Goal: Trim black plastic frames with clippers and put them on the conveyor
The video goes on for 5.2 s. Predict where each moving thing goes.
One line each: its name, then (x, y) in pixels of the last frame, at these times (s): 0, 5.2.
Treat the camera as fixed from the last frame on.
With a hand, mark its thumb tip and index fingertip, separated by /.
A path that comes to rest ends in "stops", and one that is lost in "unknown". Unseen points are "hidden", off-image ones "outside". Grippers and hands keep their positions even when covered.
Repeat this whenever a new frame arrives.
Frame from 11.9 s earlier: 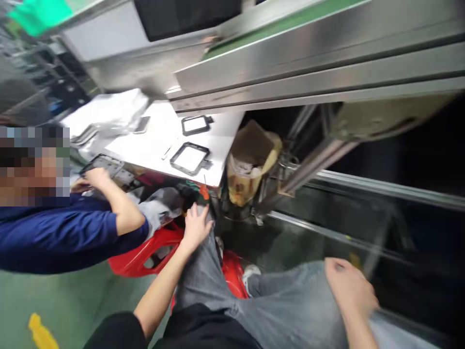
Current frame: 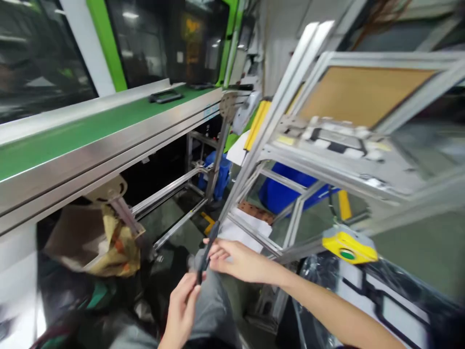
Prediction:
left hand: (200, 281)/(205, 273) (154, 332)/(148, 291)
right hand: (209, 269)/(201, 245) (193, 250)/(195, 248)

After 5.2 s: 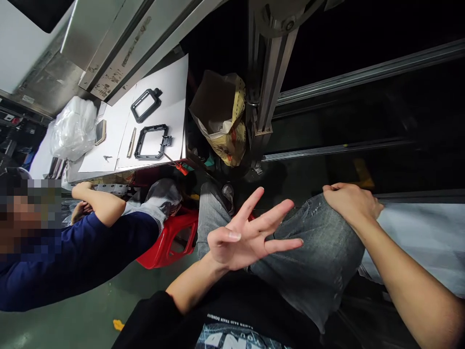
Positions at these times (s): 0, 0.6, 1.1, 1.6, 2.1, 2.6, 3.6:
left hand: (264, 238)/(259, 190) (235, 224)/(276, 203) (239, 232)/(278, 206) outside/(327, 245) outside/(279, 216) (257, 272)/(267, 206) (272, 240)/(267, 236)
right hand: (327, 190)/(329, 189) (315, 208)/(316, 190) (292, 235)/(295, 231) (288, 245)/(283, 222) (292, 242)/(283, 236) (283, 249)/(275, 252) (267, 249)/(263, 213)

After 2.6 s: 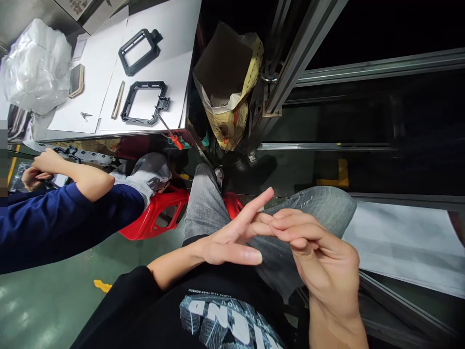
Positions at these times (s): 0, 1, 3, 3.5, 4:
left hand: (261, 258)/(271, 189) (273, 225)/(264, 219) unknown
right hand: (286, 235)/(277, 237) (264, 232)/(266, 196) (346, 180)/(340, 177) (335, 187)/(325, 185) unknown

